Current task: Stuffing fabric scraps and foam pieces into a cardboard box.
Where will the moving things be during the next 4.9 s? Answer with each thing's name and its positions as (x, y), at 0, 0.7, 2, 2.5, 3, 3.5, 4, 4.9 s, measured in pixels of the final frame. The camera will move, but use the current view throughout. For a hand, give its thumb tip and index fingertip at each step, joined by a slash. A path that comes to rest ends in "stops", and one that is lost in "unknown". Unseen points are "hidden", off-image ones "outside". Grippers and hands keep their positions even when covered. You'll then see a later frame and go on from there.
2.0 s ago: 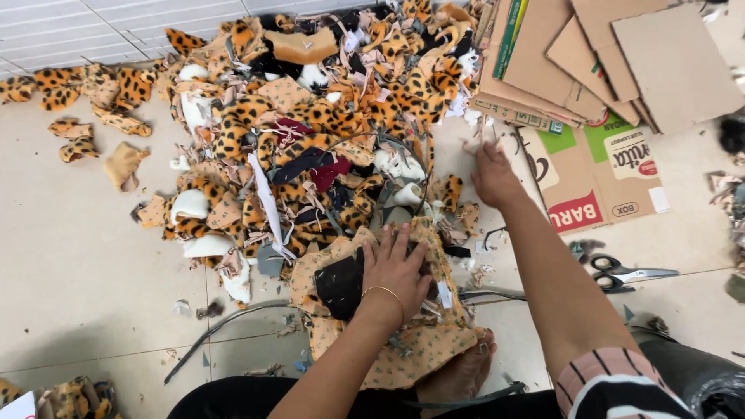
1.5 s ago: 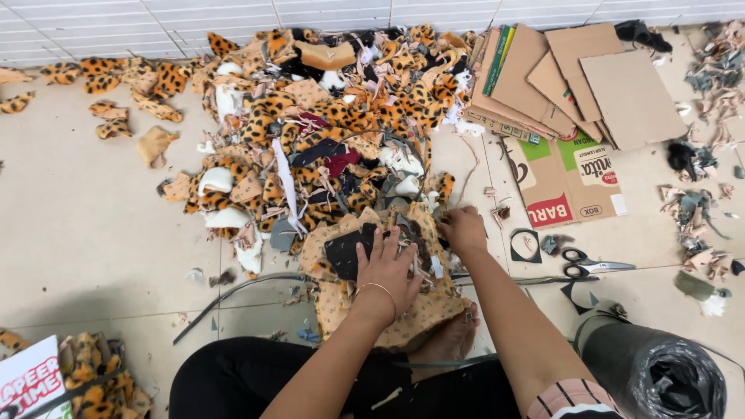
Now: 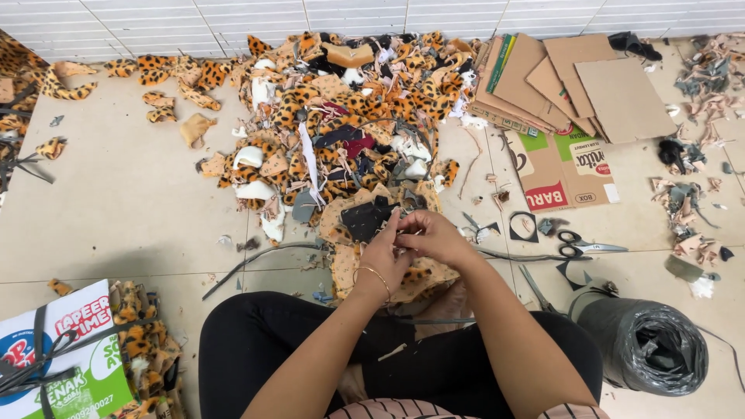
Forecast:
small gray fabric scraps: hidden hidden hidden hidden (451, 225) (386, 248) (382, 254) (378, 250)
left hand: (416, 256)/(399, 213) (403, 264)/(399, 237) (403, 242)/(400, 221) (400, 245)/(398, 225) (389, 250)/(385, 231) (370, 262)/(374, 235) (367, 272)/(364, 248) (371, 262)/(363, 233)
right hand: (392, 241)/(393, 229) (455, 231)/(482, 214) (469, 203)/(472, 192) (447, 208)/(448, 196) (449, 220)/(448, 219) (392, 248)/(389, 238) (396, 250)/(392, 250) (387, 251)/(386, 250)

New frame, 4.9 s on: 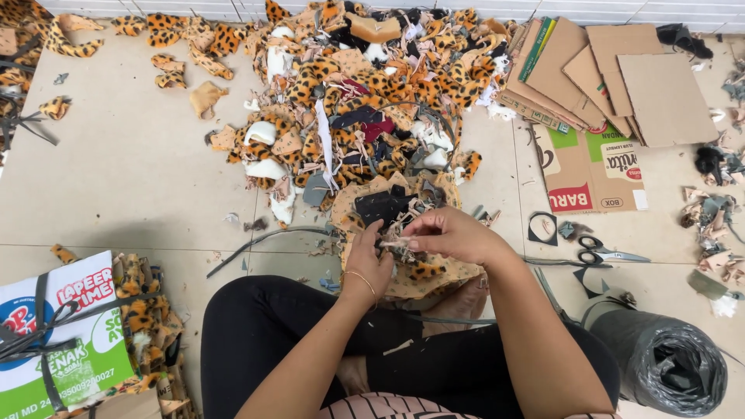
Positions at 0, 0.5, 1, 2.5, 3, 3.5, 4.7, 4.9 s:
white fluffy scrap: (435, 135) (435, 135) (420, 130) (393, 208) (398, 238) (381, 260) (343, 241) (350, 239)
flat beige fabric strip: hidden hidden hidden (387, 170) (406, 213) (396, 231) (429, 256) (395, 253)
left hand: (387, 254)/(380, 222) (392, 246)/(385, 219) (387, 227)/(389, 220) (393, 215)/(380, 165) (391, 248)/(387, 225) (355, 263)/(365, 256) (325, 245)/(332, 238) (330, 244)/(336, 237)
right hand: (407, 245)/(404, 243) (475, 198)/(480, 190) (426, 135)/(424, 121) (396, 179)/(380, 175) (414, 233)/(405, 224) (441, 252)/(433, 243) (441, 254)/(443, 253) (425, 259)/(412, 246)

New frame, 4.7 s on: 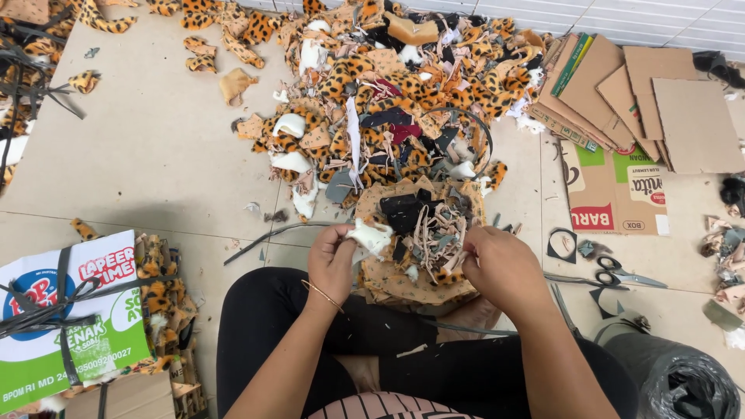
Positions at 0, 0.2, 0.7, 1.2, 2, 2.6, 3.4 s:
white fluffy scrap: (370, 239) (378, 237) (388, 245) (386, 218) (319, 183) stops
long white fabric strip: (354, 139) (354, 139) (354, 139) (354, 139) (330, 103) (266, 86) (266, 86)
flat beige fabric strip: (454, 261) (419, 254) stops
small gray fabric snippet: hidden hidden hidden hidden hidden (371, 147) (366, 116)
left hand: (354, 241)/(360, 235) (358, 240)/(364, 234) (371, 248)/(374, 241) (377, 216)/(379, 212) (305, 186)/(305, 178) (314, 183)/(316, 175) (312, 182)/(317, 176)
right hand: (468, 260)/(469, 259) (450, 263)/(437, 249) (431, 267)/(427, 259) (391, 226)/(375, 208) (372, 132)/(364, 121) (368, 153)/(368, 146) (358, 125)/(357, 117)

